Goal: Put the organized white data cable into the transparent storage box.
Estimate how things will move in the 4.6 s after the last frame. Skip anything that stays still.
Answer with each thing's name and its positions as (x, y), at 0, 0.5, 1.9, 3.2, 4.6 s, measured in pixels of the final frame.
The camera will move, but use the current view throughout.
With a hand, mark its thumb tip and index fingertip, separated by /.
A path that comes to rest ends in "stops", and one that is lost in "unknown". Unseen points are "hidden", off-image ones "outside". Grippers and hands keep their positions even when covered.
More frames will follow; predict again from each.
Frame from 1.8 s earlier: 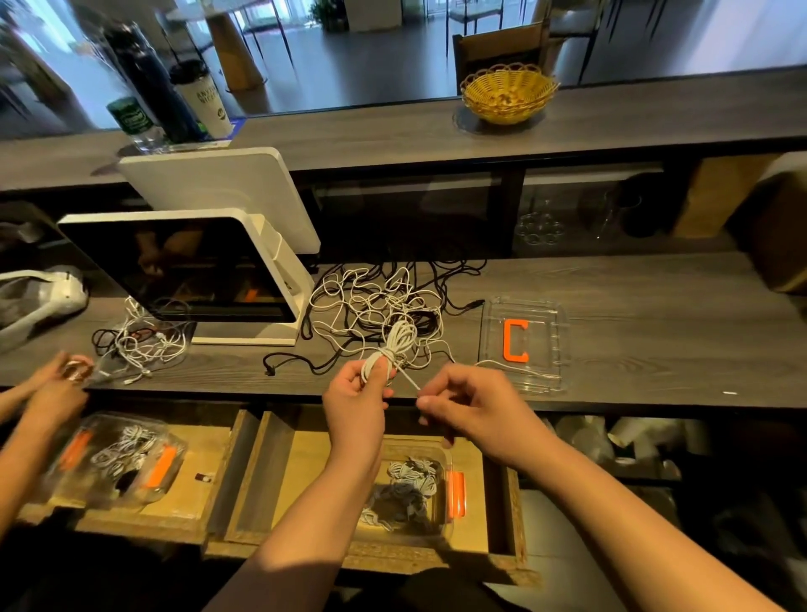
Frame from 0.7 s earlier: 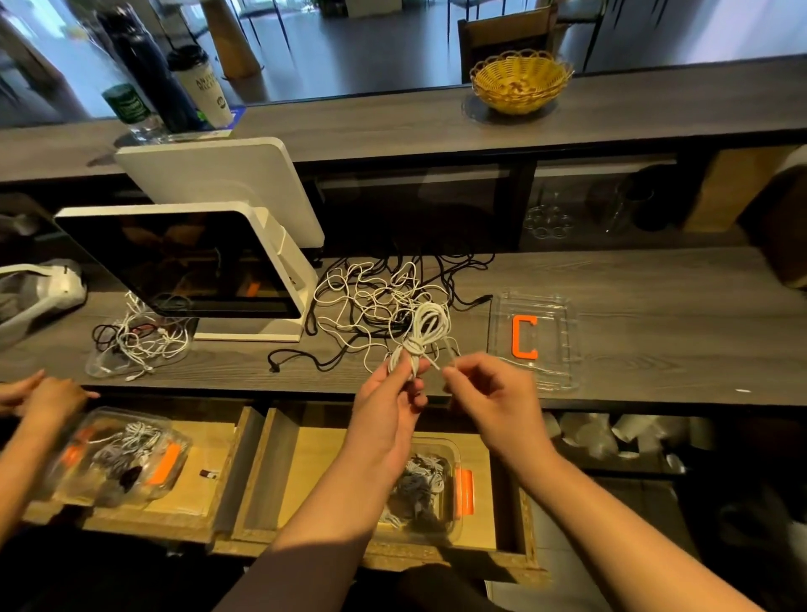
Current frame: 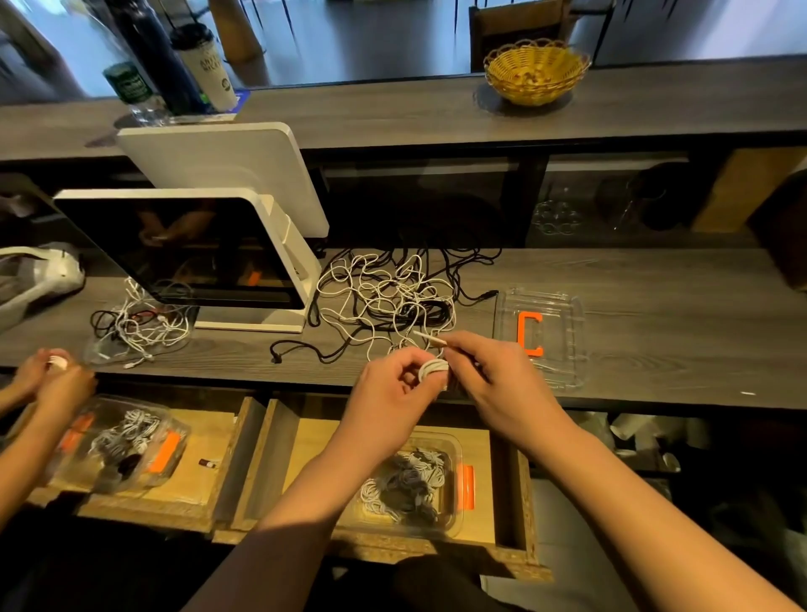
white data cable: (432, 366) (440, 376) (446, 392) (452, 399) (391, 470)
left hand: (446, 375)/(449, 370) (442, 384)/(449, 368) (436, 389)/(443, 374) (406, 387)/(418, 410) (403, 423)/(405, 423)
right hand: (446, 351)/(425, 339) (455, 359)/(431, 370) (456, 380)/(439, 385) (456, 391)/(436, 391) (435, 412)/(441, 419)

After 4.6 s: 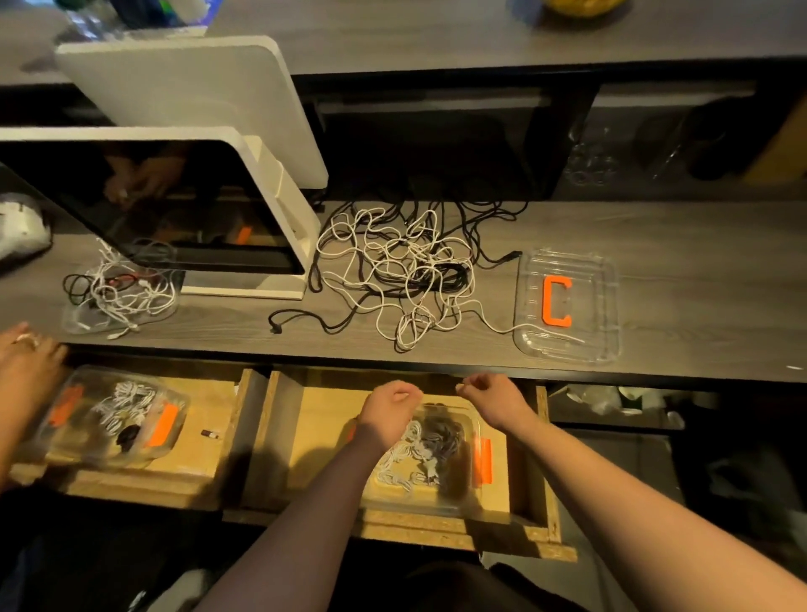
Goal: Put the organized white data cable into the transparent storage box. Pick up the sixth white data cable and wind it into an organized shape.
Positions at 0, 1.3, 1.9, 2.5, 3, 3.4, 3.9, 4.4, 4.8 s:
white data cable: (469, 313) (460, 319) (465, 334) (478, 382) (442, 363) (417, 366) (377, 370) (381, 373) (384, 392)
left hand: (421, 395)/(424, 395) (460, 331)/(475, 329) (461, 319)/(472, 343) (468, 372)/(473, 411) (421, 338)/(419, 368) (407, 342)/(443, 353) (345, 299)/(393, 296) (377, 306)/(412, 319) (398, 351)/(424, 380)
right hand: (456, 385)/(461, 391) (481, 302)/(469, 312) (521, 391)/(507, 386) (486, 372)/(482, 399) (468, 402)/(459, 427) (429, 406)/(419, 434) (390, 409)/(389, 453) (359, 439)/(353, 449) (369, 408)/(366, 407)

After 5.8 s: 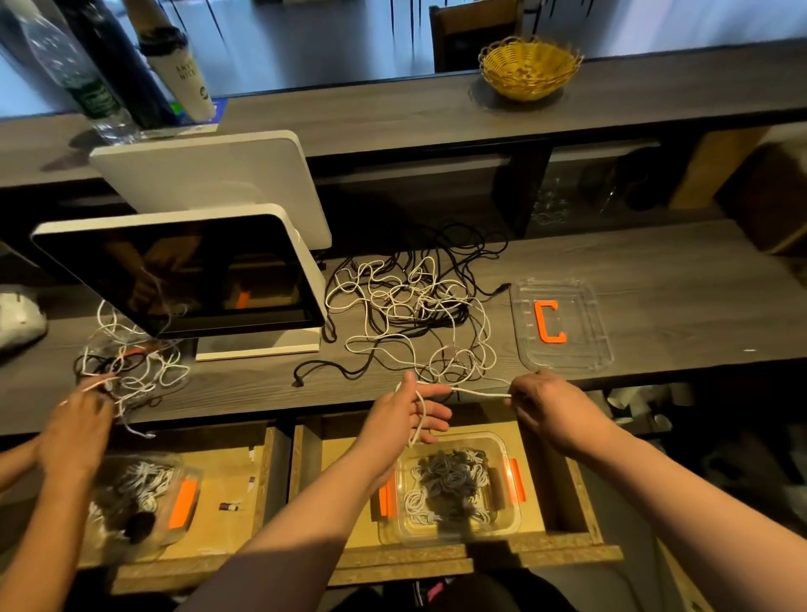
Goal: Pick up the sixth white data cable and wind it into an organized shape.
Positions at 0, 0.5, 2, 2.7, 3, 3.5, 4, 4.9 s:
white data cable: (441, 391) (434, 351) (452, 355) (416, 355) (408, 360) (403, 366) (463, 394) (442, 386)
left hand: (454, 357)/(465, 432) (374, 329)/(411, 321) (474, 348)/(502, 375) (382, 320)/(421, 312) (372, 328)/(410, 314) (355, 309)/(389, 301) (472, 357)/(477, 413) (442, 343)/(453, 390)
right hand: (504, 399)/(506, 397) (509, 385)/(512, 389) (472, 296)/(485, 307) (462, 369)/(463, 381) (457, 396)/(462, 412) (458, 440)/(451, 433) (481, 384)/(475, 370) (516, 369)/(514, 377)

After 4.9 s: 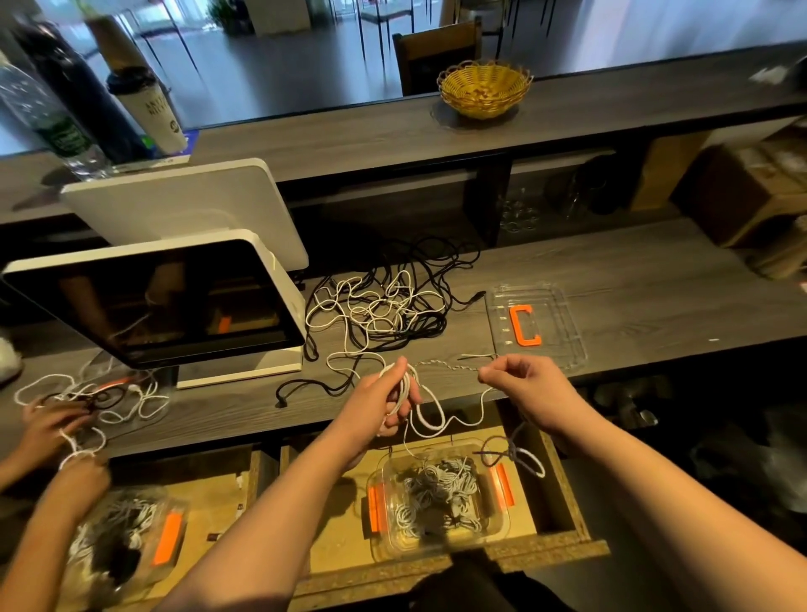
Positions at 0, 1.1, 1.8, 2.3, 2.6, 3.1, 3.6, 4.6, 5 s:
white data cable: (411, 395) (411, 375) (416, 378) (395, 371) (423, 379) (410, 382) (395, 363) (413, 420) (433, 412)
left hand: (407, 354)/(422, 398) (401, 338)/(422, 384) (402, 330)/(447, 346) (374, 332)/(421, 344) (418, 339)/(456, 358) (414, 345)/(437, 379) (365, 322)/(406, 311) (423, 358)/(452, 412) (463, 413)/(479, 445)
right hand: (480, 373)/(480, 381) (427, 383)/(423, 372) (444, 389)/(436, 391) (490, 362)/(479, 380) (479, 359)/(458, 353) (448, 368)/(447, 383) (428, 400)/(423, 426) (416, 363)/(421, 382) (420, 370)/(435, 382)

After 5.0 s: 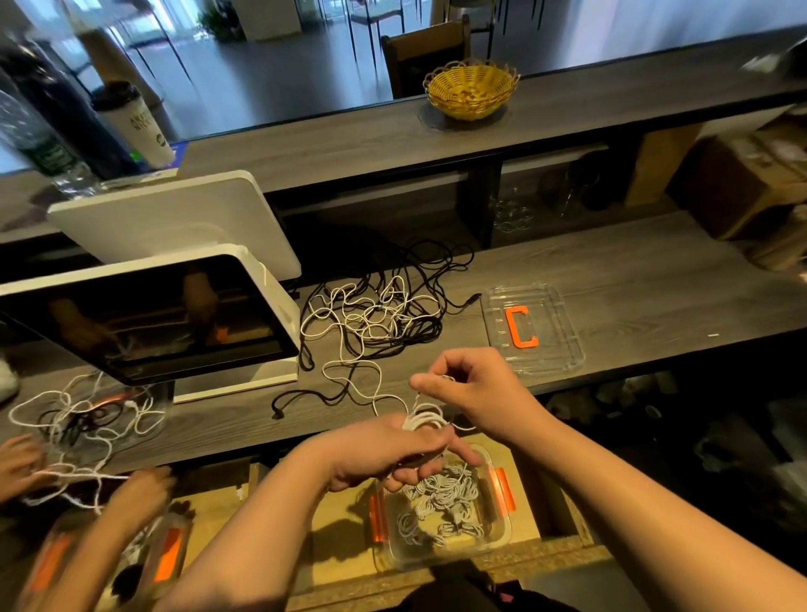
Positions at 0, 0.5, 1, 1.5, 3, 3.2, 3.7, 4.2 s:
white data cable: (425, 421) (426, 401) (408, 392) (406, 393) (482, 400) (464, 398) (419, 409) (460, 389)
left hand: (455, 422)/(474, 454) (434, 370)/(466, 397) (382, 350)/(424, 348) (363, 365)/(403, 348) (478, 367)/(505, 380) (448, 364)/(481, 370) (373, 382)/(409, 364) (430, 352)/(467, 350)
right hand: (410, 380)/(427, 391) (452, 371)/(462, 395) (457, 386)/(473, 413) (473, 410)/(475, 440) (519, 374)/(525, 388) (514, 368)/(513, 385) (514, 364)/(515, 375) (510, 360)/(484, 341)

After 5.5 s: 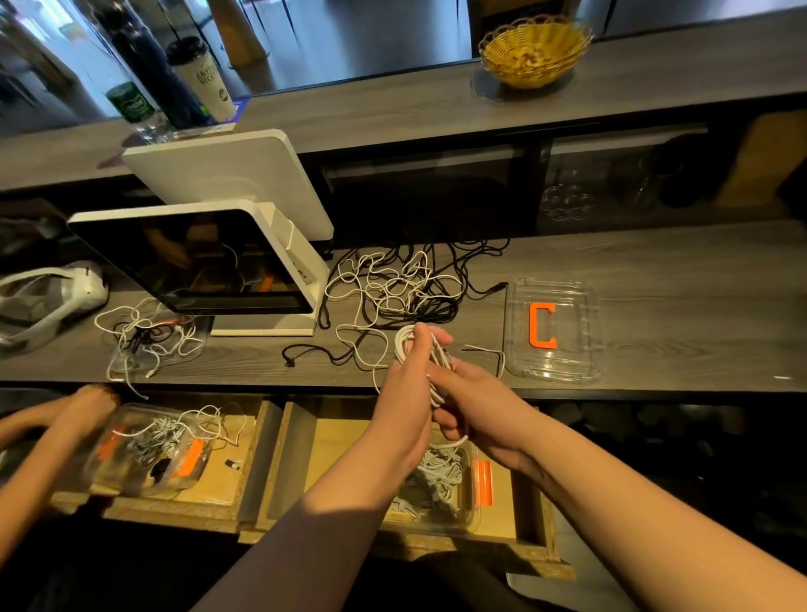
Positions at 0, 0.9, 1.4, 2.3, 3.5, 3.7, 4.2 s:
white data cable: (426, 366) (443, 401) (443, 416) (435, 370) (463, 420) (444, 394) (430, 388)
left hand: (425, 321)/(462, 344) (434, 347)/(445, 369) (436, 362)/(423, 414) (400, 324)/(404, 375) (455, 364)/(439, 430) (422, 344)/(426, 402) (405, 356)/(396, 406)
right hand: (418, 361)/(407, 375) (437, 423)/(456, 431) (438, 418)/(441, 431) (417, 400)/(413, 424) (462, 379)/(457, 383) (448, 400)/(442, 410) (418, 435)/(435, 458)

